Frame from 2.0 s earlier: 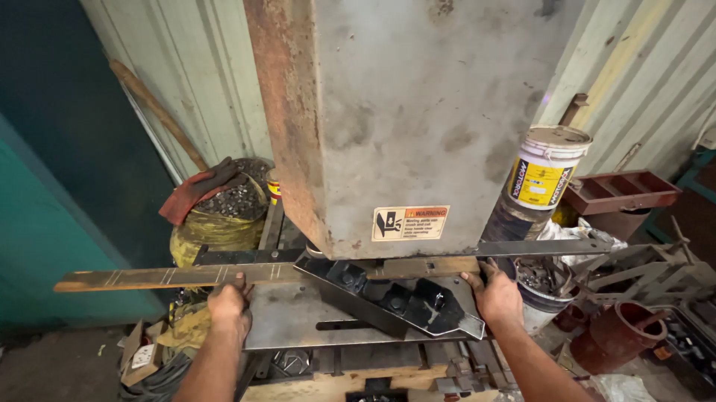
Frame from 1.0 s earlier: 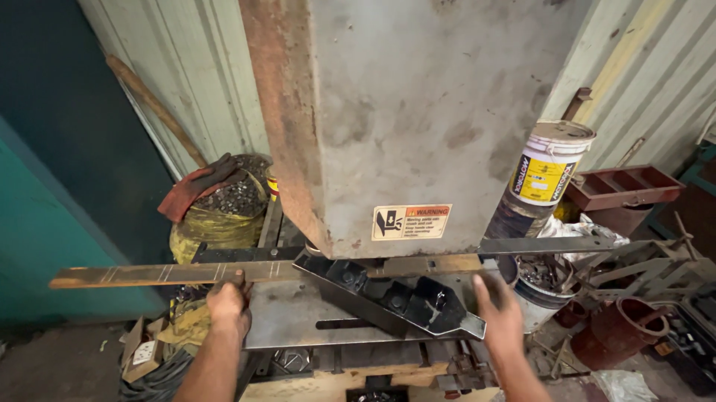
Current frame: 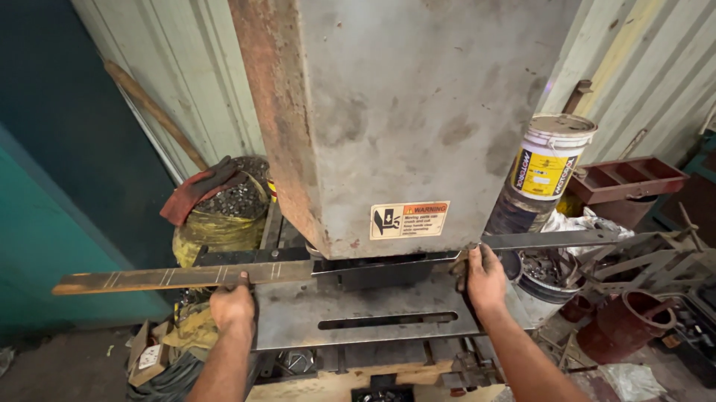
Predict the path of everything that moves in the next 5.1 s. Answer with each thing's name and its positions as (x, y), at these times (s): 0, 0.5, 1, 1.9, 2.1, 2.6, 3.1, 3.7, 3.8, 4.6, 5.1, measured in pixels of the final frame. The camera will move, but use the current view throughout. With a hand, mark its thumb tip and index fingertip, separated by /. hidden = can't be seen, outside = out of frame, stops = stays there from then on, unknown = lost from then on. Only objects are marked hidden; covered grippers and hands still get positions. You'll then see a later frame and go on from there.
long rusty flat steel bar with chalk marks: (272, 271) (269, 270) (273, 268) (280, 273) (280, 280) (329, 272) (341, 274) stops
black hinged stripper plate with handle: (386, 269) (383, 267) (386, 267) (394, 314) (394, 314) (394, 314) (394, 314) (394, 314) (394, 314) (398, 280) (397, 281)
left hand: (244, 271)/(237, 279) (242, 272)/(232, 282) (205, 275)/(212, 274) (203, 281)/(212, 285) (209, 287)/(216, 284) (254, 278)/(249, 272) (265, 278)/(261, 275) (262, 280)/(254, 276) (263, 279)/(255, 275) (268, 278)/(262, 283) (269, 279)/(259, 284)
right hand: (473, 245)/(462, 246) (472, 240)/(459, 249) (475, 241)/(474, 235) (493, 260)/(508, 264) (506, 264)/(532, 256) (523, 265)/(523, 261) (531, 266)/(531, 260) (531, 269)/(530, 264) (528, 268)/(524, 265) (485, 260)/(487, 251) (483, 256)/(482, 247)

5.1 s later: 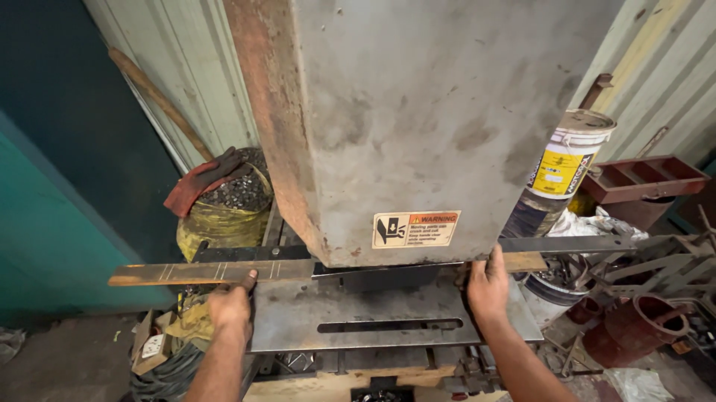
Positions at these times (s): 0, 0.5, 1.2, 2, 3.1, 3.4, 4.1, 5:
long rusty flat steel bar with chalk marks: (332, 268) (334, 266) (339, 272) (381, 272) (380, 282) (380, 273) (383, 269) (383, 267)
black hinged stripper plate with handle: (388, 275) (391, 272) (389, 307) (389, 307) (384, 317) (388, 295) (389, 276) (390, 278)
left hand: (254, 271)/(245, 276) (229, 272)/(234, 271) (193, 281)/(199, 279) (236, 279)/(231, 277) (240, 283)/(236, 281) (243, 280)/(238, 280) (243, 277)/(238, 276) (241, 277)/(230, 283)
right hand: (477, 251)/(476, 242) (481, 247)/(478, 238) (513, 285)/(531, 287) (529, 265)/(530, 259) (483, 335)/(488, 322) (483, 320)/(489, 289) (475, 257)/(478, 239) (484, 269)/(482, 261)

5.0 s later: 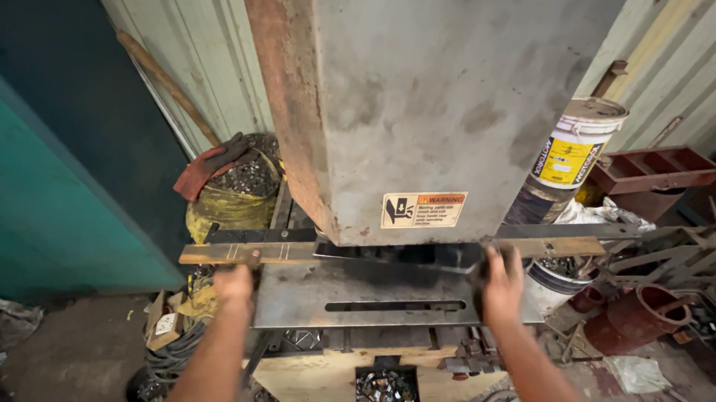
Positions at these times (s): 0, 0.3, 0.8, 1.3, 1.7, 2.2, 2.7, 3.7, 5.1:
long rusty flat steel bar with chalk marks: (392, 251) (393, 258) (434, 256) (442, 256) (440, 259) (439, 257) (438, 258) (441, 257) (485, 255)
black hinged stripper plate with handle: (399, 260) (392, 303) (390, 304) (390, 304) (390, 304) (390, 304) (392, 293) (397, 267) (391, 303)
left hand: (254, 255)/(243, 261) (190, 254)/(197, 259) (223, 260)/(225, 257) (243, 260)/(243, 255) (239, 260)/(241, 256) (239, 258)/(240, 256) (246, 258)/(243, 258) (248, 256)/(243, 256) (294, 272)/(284, 262)
right hand: (493, 252)/(491, 245) (493, 333)/(495, 324) (556, 255)/(555, 253) (534, 251)/(535, 248) (531, 251)/(532, 246) (525, 257)/(529, 256) unknown

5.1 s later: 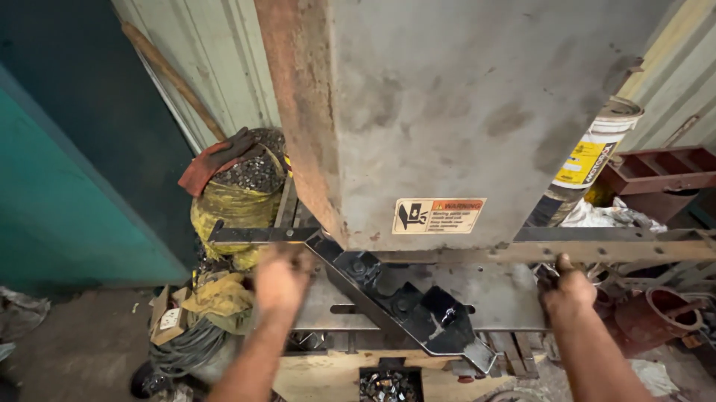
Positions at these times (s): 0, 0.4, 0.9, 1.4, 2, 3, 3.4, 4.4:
long rusty flat steel bar with chalk marks: (492, 255) (495, 255) (493, 253) (494, 255) (500, 250) (499, 249) (498, 247) (520, 248)
black hinged stripper plate with handle: (397, 301) (397, 301) (397, 301) (397, 301) (400, 263) (404, 260) (403, 259) (397, 292)
left hand: (296, 267)/(286, 257) (311, 265)/(285, 249) (311, 262)/(290, 253) (315, 263)/(281, 255) (316, 262)/(284, 255) (317, 259)/(287, 255) (316, 259)/(286, 255) (319, 267)/(317, 257)
right hand: (553, 254)/(559, 253) (534, 253)/(536, 250) (535, 252)/(533, 252) (525, 272)/(531, 272) (503, 241)/(499, 238) (495, 239)/(487, 232) (495, 238)/(487, 229) (551, 249)/(550, 251)

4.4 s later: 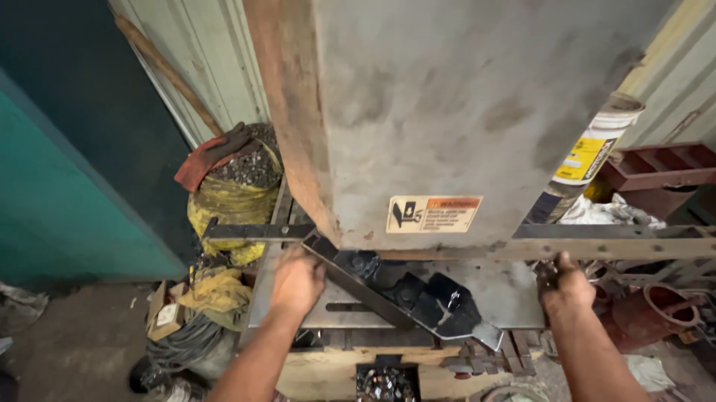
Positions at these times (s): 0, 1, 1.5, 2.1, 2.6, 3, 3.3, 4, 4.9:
long rusty flat steel bar with chalk marks: (524, 250) (525, 253) (526, 253) (523, 250) (527, 250) (528, 249) (529, 248) (530, 249) (544, 249)
black hinged stripper plate with handle: (399, 293) (399, 293) (399, 293) (396, 292) (398, 265) (400, 262) (400, 262) (399, 261) (403, 293)
left hand: (318, 268)/(316, 257) (328, 267)/(324, 262) (324, 264)/(321, 258) (327, 265)/(324, 258) (334, 265)/(323, 264) (334, 266)/(320, 267) (333, 265)/(324, 262) (333, 264)/(322, 263) (329, 262)/(326, 253)
right hand: (555, 251)/(554, 253) (545, 252)/(546, 247) (544, 253)/(547, 247) (497, 348)/(497, 326) (493, 243)/(497, 224) (491, 242)/(496, 224) (490, 241)/(494, 223) (491, 239)/(491, 224) (639, 243)/(622, 254)

